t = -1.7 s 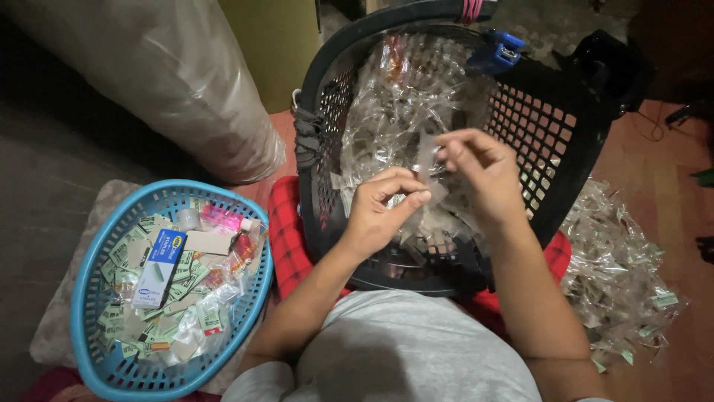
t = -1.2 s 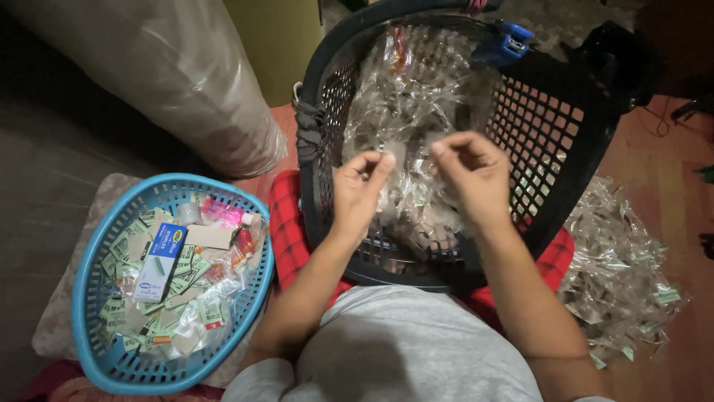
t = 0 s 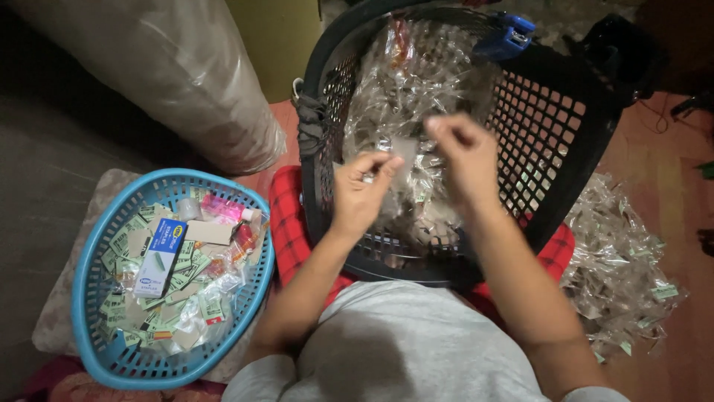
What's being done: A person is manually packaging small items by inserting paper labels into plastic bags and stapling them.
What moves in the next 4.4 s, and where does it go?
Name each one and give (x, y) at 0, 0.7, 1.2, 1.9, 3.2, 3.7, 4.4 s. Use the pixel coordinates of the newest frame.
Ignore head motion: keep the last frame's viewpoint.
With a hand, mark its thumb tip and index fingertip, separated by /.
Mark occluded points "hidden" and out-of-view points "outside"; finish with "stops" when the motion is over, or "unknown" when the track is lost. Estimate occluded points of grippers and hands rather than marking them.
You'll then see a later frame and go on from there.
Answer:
bunch of small clear plastic bags: (399, 174) (383, 179) (418, 187) (436, 192) (407, 173) (351, 169) (412, 177)
left hand: (404, 159)/(402, 161) (384, 164)/(380, 163) (426, 173)/(424, 172) (433, 186)/(430, 181) (408, 153)/(415, 159) (353, 163)/(348, 165) (412, 173)/(410, 168)
right hand: (419, 126)/(422, 125) (409, 125)/(413, 117) (453, 97)/(446, 93) (444, 174)/(442, 173) (412, 142)/(410, 140) (433, 100)/(434, 92) (412, 131)/(425, 133)

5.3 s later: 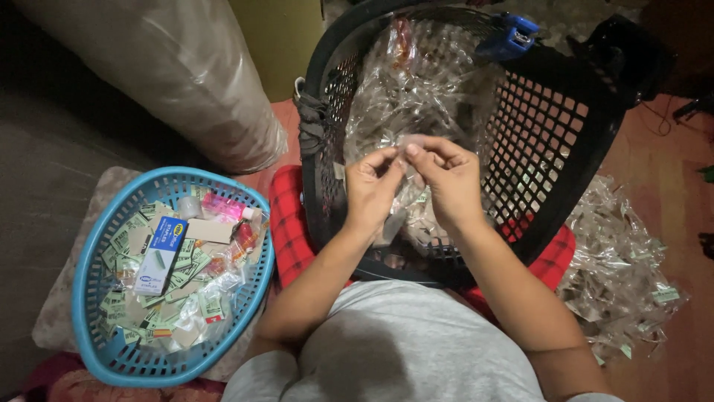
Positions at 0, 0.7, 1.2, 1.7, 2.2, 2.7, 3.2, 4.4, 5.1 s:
rectangular cardboard label: hidden hidden hidden hidden hidden hidden hidden (455, 135) (419, 144)
bunch of small clear plastic bags: (406, 179) (461, 159) (502, 180) (510, 181) (514, 181) (514, 181) (525, 176) (473, 184) (460, 186)
left hand: (411, 154)/(414, 153) (405, 138)/(408, 129) (404, 175)/(403, 173) (404, 203)/(395, 157) (391, 144)/(392, 144) (401, 200)/(408, 196) (420, 209)/(436, 203) (419, 151)/(415, 127) (429, 151)/(422, 143)
right hand: (405, 148)/(408, 136) (472, 119)/(468, 128) (533, 125)/(520, 128) (539, 126)/(528, 130) (544, 124)/(533, 129) (541, 126)/(534, 129) (556, 121)/(545, 127) (479, 136)/(479, 140) (467, 139)/(467, 136)

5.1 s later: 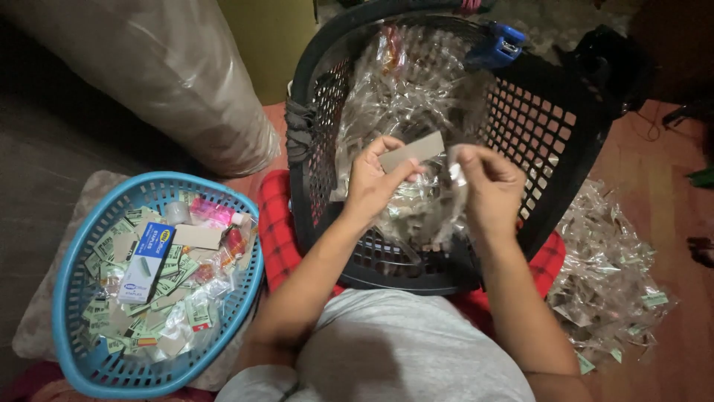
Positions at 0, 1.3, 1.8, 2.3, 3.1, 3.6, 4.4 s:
blue stapler: (501, 47) (501, 47) (495, 42) (470, 127) (455, 127) (454, 125) (525, 25)
rectangular cardboard label: (411, 153) (424, 151) (414, 147) (379, 139) (409, 165) (419, 164) (420, 166)
bunch of small clear plastic bags: (452, 195) (428, 191) (423, 183) (398, 184) (420, 199) stops
left hand: (421, 160)/(414, 151) (431, 164)/(428, 163) (416, 162)/(421, 154) (393, 153)/(393, 153) (414, 174)/(408, 183) (429, 173)/(411, 186) (422, 176)/(409, 191)
right hand: (458, 148)/(459, 145) (432, 149)/(436, 160) (477, 62)/(525, 3) (475, 130)/(484, 117) (450, 95)/(436, 135) (485, 89)/(445, 135) (498, 26)/(530, 1)

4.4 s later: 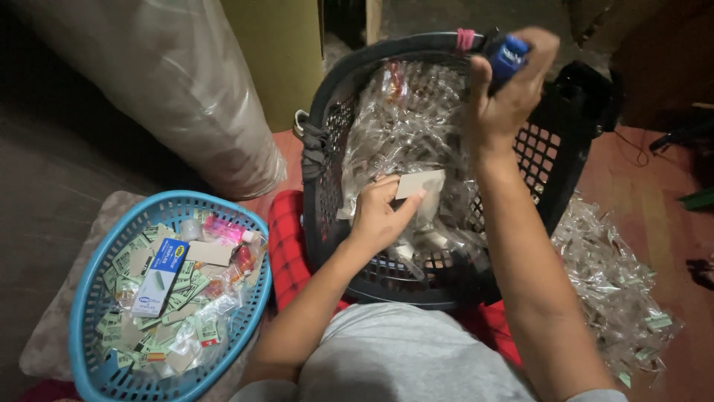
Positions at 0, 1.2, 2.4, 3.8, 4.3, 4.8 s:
blue stapler: (505, 60) (489, 81) stops
rectangular cardboard label: (419, 184) hidden (411, 278) stops
bunch of small clear plastic bags: (425, 214) (424, 231) (420, 289) stops
narrow clear plastic bag: hidden hidden hidden (450, 138) (412, 164) (449, 163)
left hand: (421, 193)/(410, 208) (387, 167)/(393, 160) (394, 184)/(398, 182) (417, 177)/(418, 159) (416, 169)/(404, 161) (398, 151)/(391, 150)
right hand: (482, 61)/(509, 42) (433, 218)/(434, 214) (415, 143)/(424, 142) (417, 160)/(425, 166) (390, 194)/(399, 191) (421, 176)/(421, 173)

